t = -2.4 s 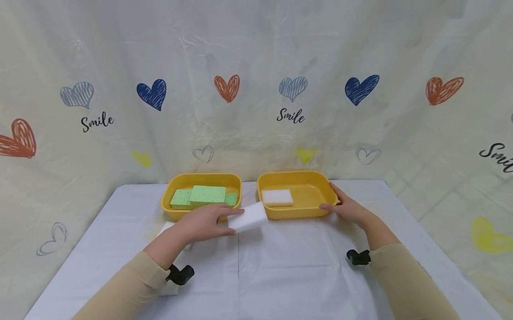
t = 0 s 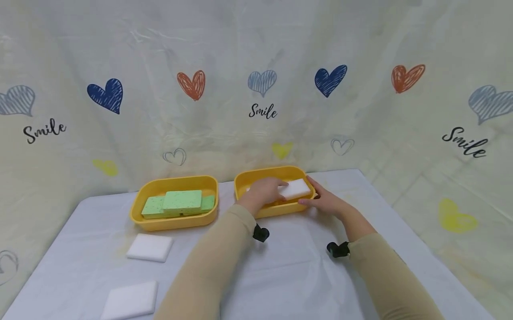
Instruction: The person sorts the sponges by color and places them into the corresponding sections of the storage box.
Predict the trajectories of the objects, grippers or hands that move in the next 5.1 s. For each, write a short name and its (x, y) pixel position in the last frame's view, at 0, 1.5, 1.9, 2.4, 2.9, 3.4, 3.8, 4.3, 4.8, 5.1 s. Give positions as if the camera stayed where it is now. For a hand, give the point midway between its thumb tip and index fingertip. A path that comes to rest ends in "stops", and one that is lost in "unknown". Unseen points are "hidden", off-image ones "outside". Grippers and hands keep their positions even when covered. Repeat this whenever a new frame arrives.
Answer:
white sponge: (150, 247) (150, 247) (150, 247) (150, 247) (150, 247) (150, 247) (150, 247) (138, 252) stops
left hand: (295, 193) (291, 193) (291, 188) (285, 184) (253, 198) (199, 228) (161, 245) (150, 248) (148, 252) (146, 254)

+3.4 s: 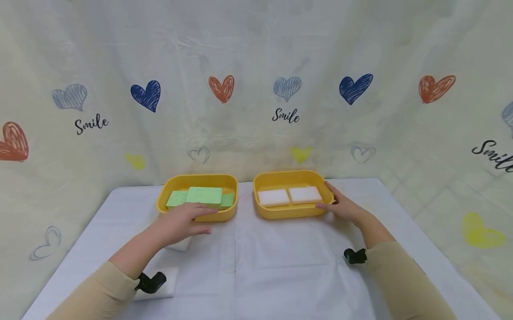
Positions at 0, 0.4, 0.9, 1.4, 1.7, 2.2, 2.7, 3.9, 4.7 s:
white sponge: (180, 244) (180, 244) (172, 237) (171, 237) (171, 238) (182, 238) (211, 229) (302, 184) (306, 187)
left hand: (221, 223) (185, 236) (174, 238) (172, 241) (170, 243) (180, 244) (207, 236) (300, 189) (307, 190)

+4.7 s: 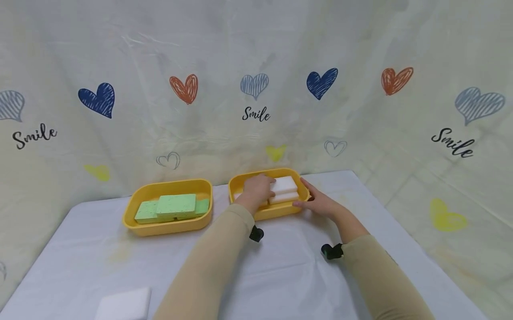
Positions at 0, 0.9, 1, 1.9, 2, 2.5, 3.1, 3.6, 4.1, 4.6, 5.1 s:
white sponge: (123, 305) (123, 305) (123, 305) (123, 305) (123, 305) (123, 305) (114, 310) (120, 297) (149, 263) (192, 222) (234, 190)
left hand: (282, 189) (279, 185) (276, 184) (201, 219) (190, 230) (151, 287) (137, 311) (141, 296) (169, 263) (209, 224) (249, 190)

